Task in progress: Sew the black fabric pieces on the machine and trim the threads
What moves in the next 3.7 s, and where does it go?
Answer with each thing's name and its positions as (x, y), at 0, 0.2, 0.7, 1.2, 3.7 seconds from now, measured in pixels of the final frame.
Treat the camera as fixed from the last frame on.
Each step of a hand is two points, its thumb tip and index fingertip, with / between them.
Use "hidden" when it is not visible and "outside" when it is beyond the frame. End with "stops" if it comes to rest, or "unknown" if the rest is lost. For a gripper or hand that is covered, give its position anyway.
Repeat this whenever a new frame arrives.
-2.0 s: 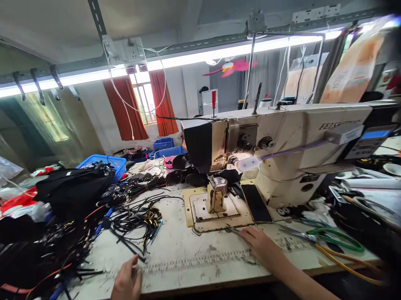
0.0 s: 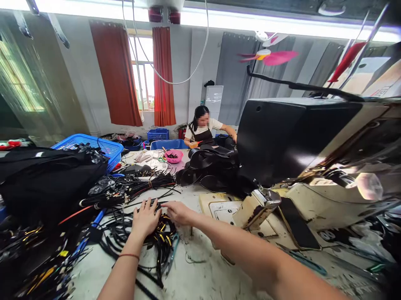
blue thread snips: (173, 248) (173, 248) (172, 290) (176, 284) hidden
left hand: (160, 211)/(156, 200) (161, 211)/(157, 200) (160, 211)/(155, 201) (154, 203)/(151, 193) outside
right hand: (166, 215)/(161, 212) (184, 236)/(175, 233) (195, 292)/(185, 281) (238, 247)/(233, 254) outside

